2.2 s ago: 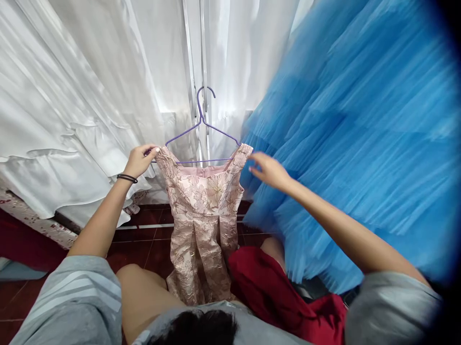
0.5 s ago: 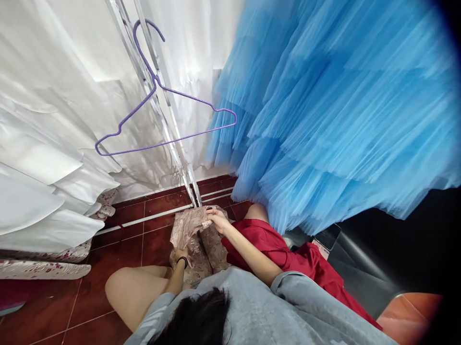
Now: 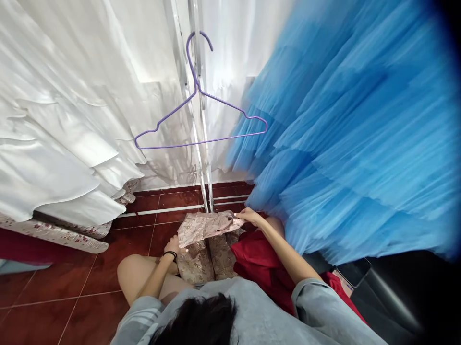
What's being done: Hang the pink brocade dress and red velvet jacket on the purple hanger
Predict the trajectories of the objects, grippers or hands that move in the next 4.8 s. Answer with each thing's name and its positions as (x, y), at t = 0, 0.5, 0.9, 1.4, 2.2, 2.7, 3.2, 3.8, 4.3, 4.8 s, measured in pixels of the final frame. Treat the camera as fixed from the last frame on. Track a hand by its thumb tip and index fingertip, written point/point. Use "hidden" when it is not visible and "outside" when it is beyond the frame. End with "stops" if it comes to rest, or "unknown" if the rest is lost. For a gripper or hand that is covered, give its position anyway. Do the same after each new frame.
pink brocade dress: (207, 244) (210, 250) (211, 233) (201, 211) (208, 205) stops
red velvet jacket: (268, 268) (268, 268) (268, 268) (268, 268) (268, 268) (268, 268) (270, 262) (233, 230) (230, 217) hidden
left hand: (187, 252)/(181, 242) (170, 229)/(182, 229) (160, 199)/(161, 193) (152, 147)/(149, 139) (140, 141)/(136, 138) (144, 151)/(131, 138) (253, 283)/(259, 251) (230, 235)/(206, 210) (200, 212)/(202, 207) (183, 182)/(182, 173)
right hand: (235, 218)/(240, 216) (242, 209)/(244, 212) (251, 176)/(247, 175) (245, 157)/(242, 148) (259, 133)/(261, 133) (263, 154)/(265, 134) (281, 278)/(276, 262) (243, 192)/(241, 189) (254, 182)/(251, 182) unknown

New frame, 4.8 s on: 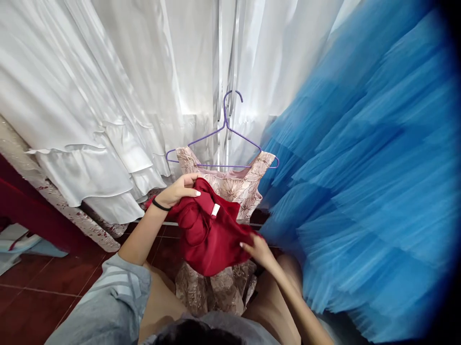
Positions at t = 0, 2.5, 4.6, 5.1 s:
red velvet jacket: (210, 230) (257, 224) hidden hidden
left hand: (204, 196)/(204, 189) (218, 200)/(212, 211) unknown

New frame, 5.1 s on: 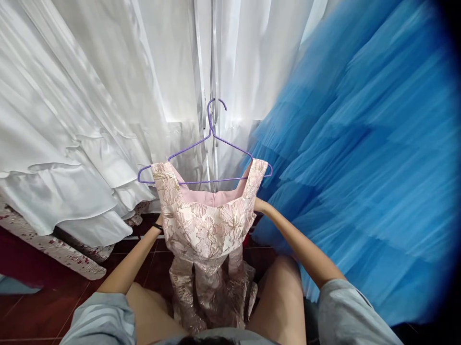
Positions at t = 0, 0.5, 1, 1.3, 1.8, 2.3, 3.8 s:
red velvet jacket: hidden (213, 175) (205, 161) (209, 170) (212, 191) stops

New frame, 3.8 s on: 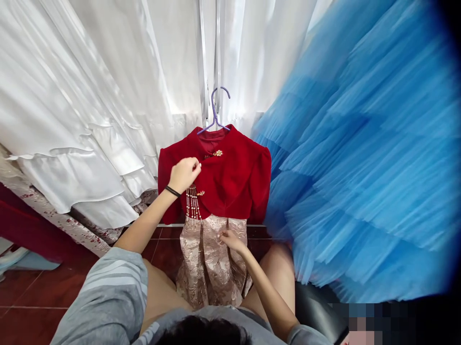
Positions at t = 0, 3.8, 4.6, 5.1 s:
pink brocade dress: (212, 247) (212, 220) (220, 249) (219, 256)
red velvet jacket: (216, 178) (178, 292) stops
left hand: (198, 164)/(197, 168) (167, 180)/(165, 172) (198, 220)/(194, 210) unknown
right hand: (218, 236)/(219, 238) (267, 155)/(263, 159) (254, 214)/(249, 214) unknown

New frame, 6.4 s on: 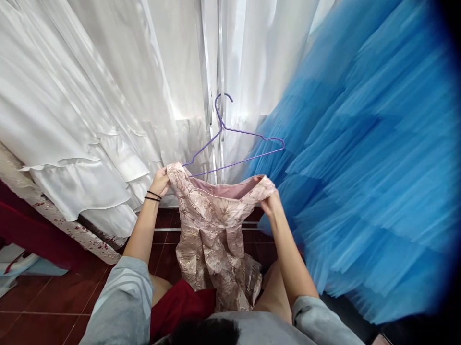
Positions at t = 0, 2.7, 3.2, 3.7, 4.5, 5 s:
pink brocade dress: (213, 230) (220, 245) stops
red velvet jacket: (181, 305) (167, 294) (194, 250) (221, 255) (281, 213) (231, 208)
left hand: (180, 173)/(179, 165) (127, 246)/(143, 239) (155, 230)/(158, 226) (192, 220)/(199, 220) unknown

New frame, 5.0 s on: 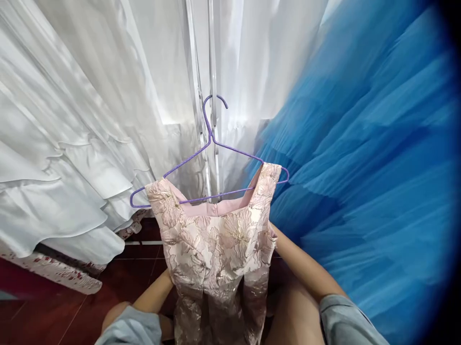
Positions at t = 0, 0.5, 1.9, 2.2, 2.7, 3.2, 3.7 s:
red velvet jacket: (224, 234) (165, 229) (215, 200) (216, 194) (214, 196) (214, 202) (216, 199)

